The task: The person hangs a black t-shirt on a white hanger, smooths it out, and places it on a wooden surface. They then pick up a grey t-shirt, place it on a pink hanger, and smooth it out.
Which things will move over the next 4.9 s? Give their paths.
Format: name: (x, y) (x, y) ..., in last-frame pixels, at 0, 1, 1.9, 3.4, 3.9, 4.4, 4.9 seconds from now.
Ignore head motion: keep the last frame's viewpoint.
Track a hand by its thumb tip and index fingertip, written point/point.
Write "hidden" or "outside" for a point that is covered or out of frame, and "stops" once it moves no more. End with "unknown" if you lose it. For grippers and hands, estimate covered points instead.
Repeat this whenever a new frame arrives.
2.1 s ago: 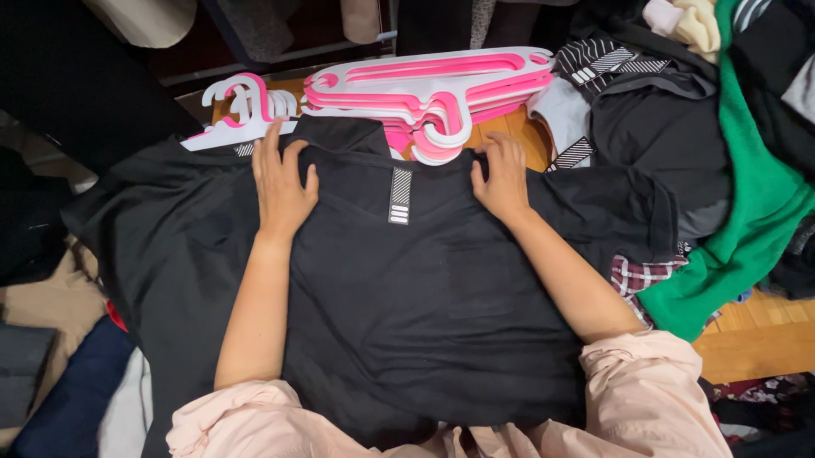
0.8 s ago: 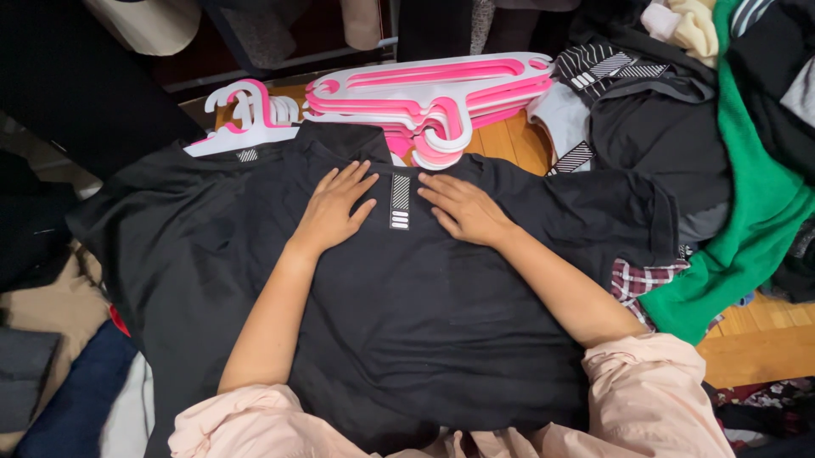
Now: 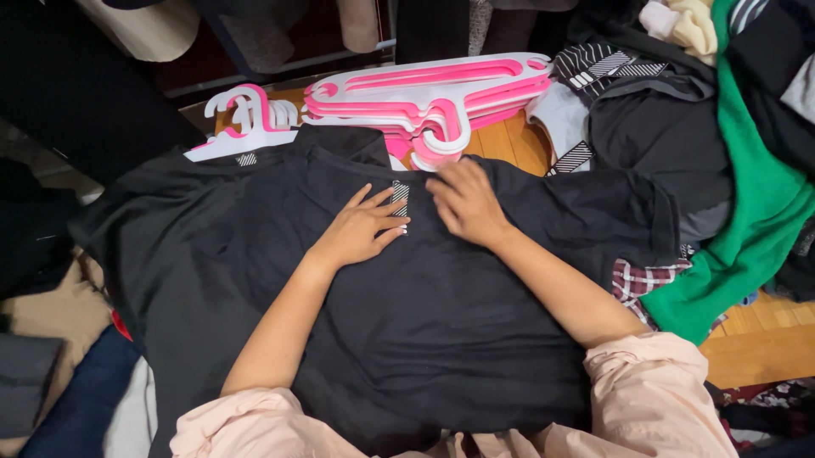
white plastic hanger: (430, 89) (430, 89) (435, 111) (418, 168) (424, 165) (434, 180) (433, 177)
left hand: (401, 233)/(407, 223) (330, 180)/(313, 142) (327, 180)/(319, 153) (327, 171)/(328, 165) (308, 178)/(276, 143) (285, 178)/(295, 170) (287, 175)/(282, 149)
right hand: (433, 198)/(426, 182) (446, 158)/(444, 137) (443, 164)/(441, 155) (440, 176)/(430, 166) (443, 164)/(474, 169) stops

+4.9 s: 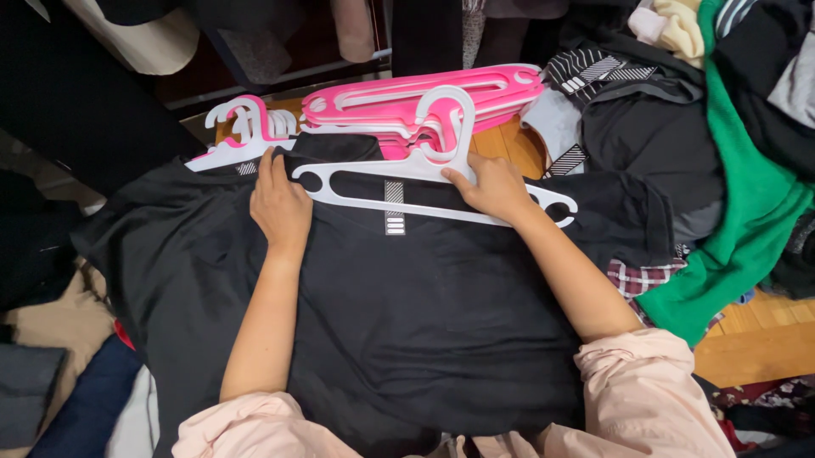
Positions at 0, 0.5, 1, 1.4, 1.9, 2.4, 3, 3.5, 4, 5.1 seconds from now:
white plastic hanger: (430, 183) (432, 182) (429, 185) (424, 191) (407, 197) (407, 206) (405, 216) (400, 222) (404, 219) (321, 156)
left hand: (287, 183)/(281, 158) (295, 190)/(288, 158) (304, 189)/(305, 159) (302, 185)/(299, 152) (346, 199)/(351, 163) (381, 210)/(390, 177) (364, 186)/(364, 187) (403, 213)/(407, 208) (378, 217)/(371, 206) (300, 171)/(275, 164)
right hand: (446, 173)/(466, 177) (445, 173)/(466, 177) (439, 178)/(459, 183) (436, 181)/(455, 186) (426, 191)/(443, 198) (416, 195)/(434, 209) (412, 210)/(429, 206) (408, 220)/(420, 214) (412, 219)/(431, 213) (401, 247)/(425, 270)

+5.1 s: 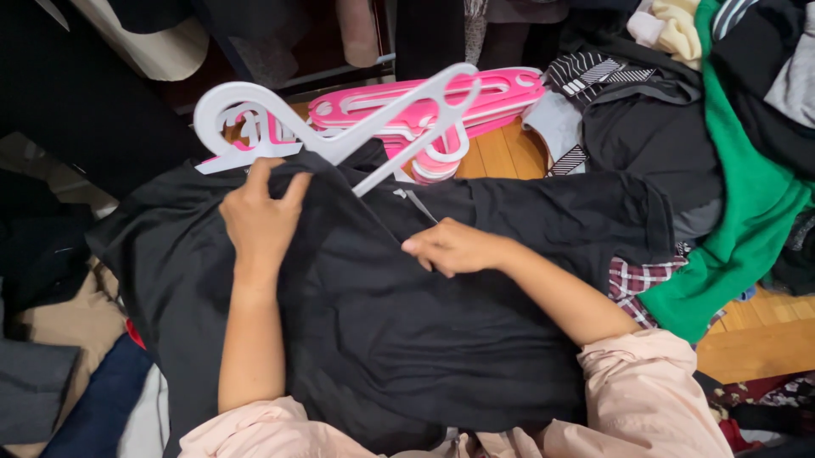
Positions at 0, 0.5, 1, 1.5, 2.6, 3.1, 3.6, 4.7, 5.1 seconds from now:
black t-shirt: (433, 312) (432, 309) (436, 306) (440, 312) (437, 313) (425, 299) (423, 287) (422, 293) (419, 282)
white plastic hanger: (329, 159) (325, 162) (355, 182) (388, 197) (403, 189) (413, 156) (392, 140) (404, 145) (412, 120)
left hand: (308, 174)/(284, 168) (297, 173)/(278, 168) (330, 190)/(314, 178) (369, 203)/(356, 187) (342, 176)/(344, 171) (304, 174)/(281, 164) (284, 163)/(261, 161) (287, 160)/(266, 153) (231, 152)/(223, 146)
right hand: (407, 247)/(430, 270) (490, 186)/(500, 177) (507, 148)/(504, 139) (473, 155)/(475, 154) (457, 185)/(456, 168) (475, 158)/(479, 138) (521, 151)/(524, 134) (500, 142)/(503, 127) (512, 127)/(516, 111)

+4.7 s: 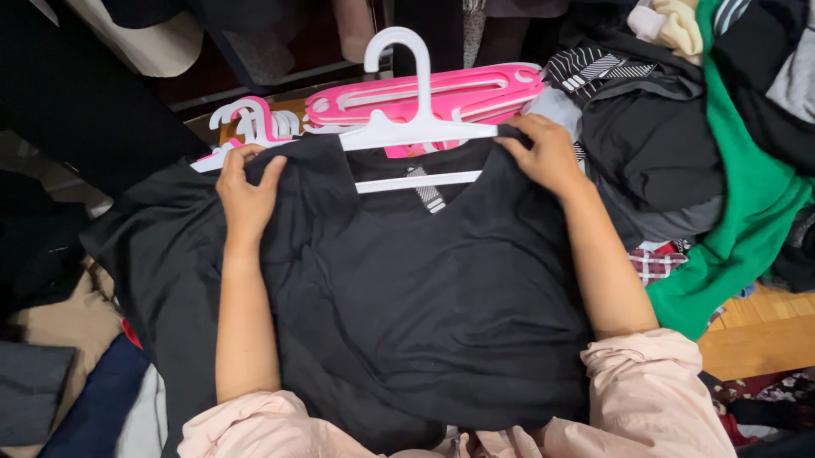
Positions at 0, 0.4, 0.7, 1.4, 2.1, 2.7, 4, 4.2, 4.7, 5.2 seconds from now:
black t-shirt: (420, 293) (417, 281) (419, 286) (420, 279) (413, 272) (413, 280) (410, 282) (402, 286) (371, 293) (306, 307)
white plastic hanger: (401, 142) (410, 117) (398, 127) (391, 116) (406, 101) (393, 124) (379, 116) (369, 115) (305, 104) (210, 131)
left hand: (282, 158)/(261, 151) (226, 151)/(218, 145) (272, 148)/(255, 138) (247, 141)/(245, 140) (222, 164)/(237, 162) (242, 142)/(257, 152) (230, 139)/(243, 160) (214, 137)/(228, 155) (115, 146)/(136, 152) outside/(27, 205)
right hand: (499, 139)/(501, 124) (511, 124)/(515, 108) (499, 128)/(505, 112) (529, 105)/(532, 108) (562, 86)/(549, 98) (545, 95)/(537, 94) (532, 101)/(533, 110) (525, 101)/(525, 108) (483, 77)/(489, 93) (390, 93)/(406, 105)

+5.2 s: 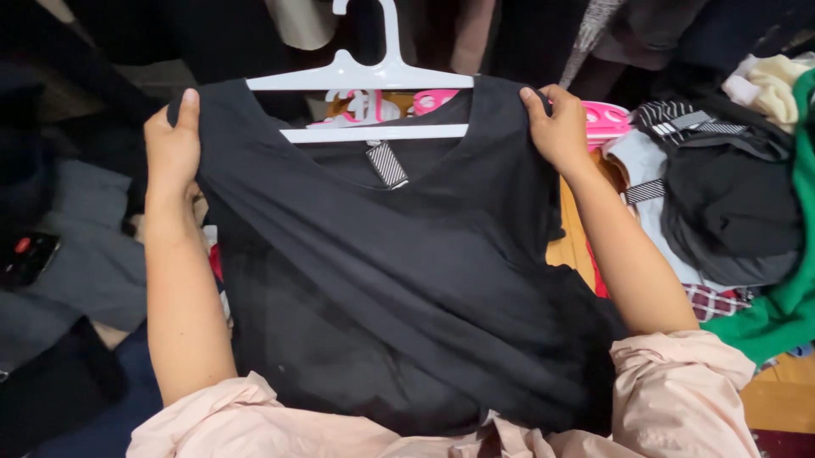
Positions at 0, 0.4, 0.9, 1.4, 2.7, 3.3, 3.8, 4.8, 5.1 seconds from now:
black t-shirt: (401, 261) (370, 269) (369, 266) (374, 265) (403, 281) (411, 257) (402, 227) (421, 250) (428, 253)
white plastic hanger: (363, 89) (300, 102) (320, 127) (333, 137) (332, 124) stops
left hand: (190, 92)/(204, 113) (131, 100)/(145, 111) (194, 115)/(193, 127) (228, 143)/(215, 147) (294, 226)/(302, 239) (207, 208)/(219, 200) (219, 141)/(213, 141) (294, 238)/(290, 245) (293, 212)/(295, 221)
right hand: (525, 90)/(532, 105) (455, 107)/(464, 114) (434, 140)/(447, 142) (435, 141)/(453, 136) (480, 264)/(491, 273) (538, 96)/(539, 99) (501, 77)/(505, 76) (520, 233)/(536, 228) (529, 207)/(537, 204)

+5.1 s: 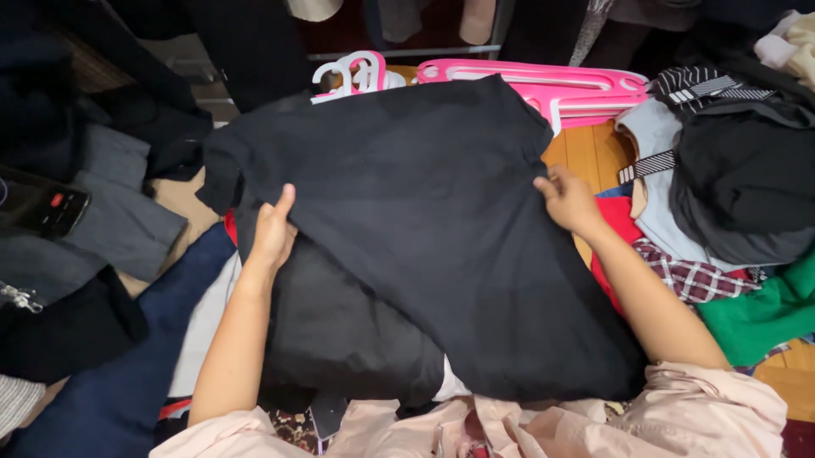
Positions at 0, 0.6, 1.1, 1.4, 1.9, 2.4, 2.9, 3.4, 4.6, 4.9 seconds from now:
black t-shirt: (427, 223) (415, 188) (418, 185) (414, 184) (406, 174) (330, 256) (335, 274) (367, 245) (357, 247) (361, 254)
left hand: (294, 178)/(298, 187) (258, 118)/(249, 113) (294, 193)/(267, 191) (323, 218)/(317, 221) (267, 150)/(264, 135) (111, 270)/(109, 258) (188, 325)/(189, 313) (385, 185)/(383, 172) (193, 237)/(195, 236) (266, 235)/(266, 226)
right hand: (535, 180)/(544, 177) (536, 72)/(541, 68) (537, 150)/(565, 122) (540, 191)/(558, 178) (568, 130)/(571, 138) (455, 348)/(475, 344) (421, 432)/(439, 411) (500, 169)/(504, 168) (465, 295)/(489, 317) (463, 297)/(480, 315)

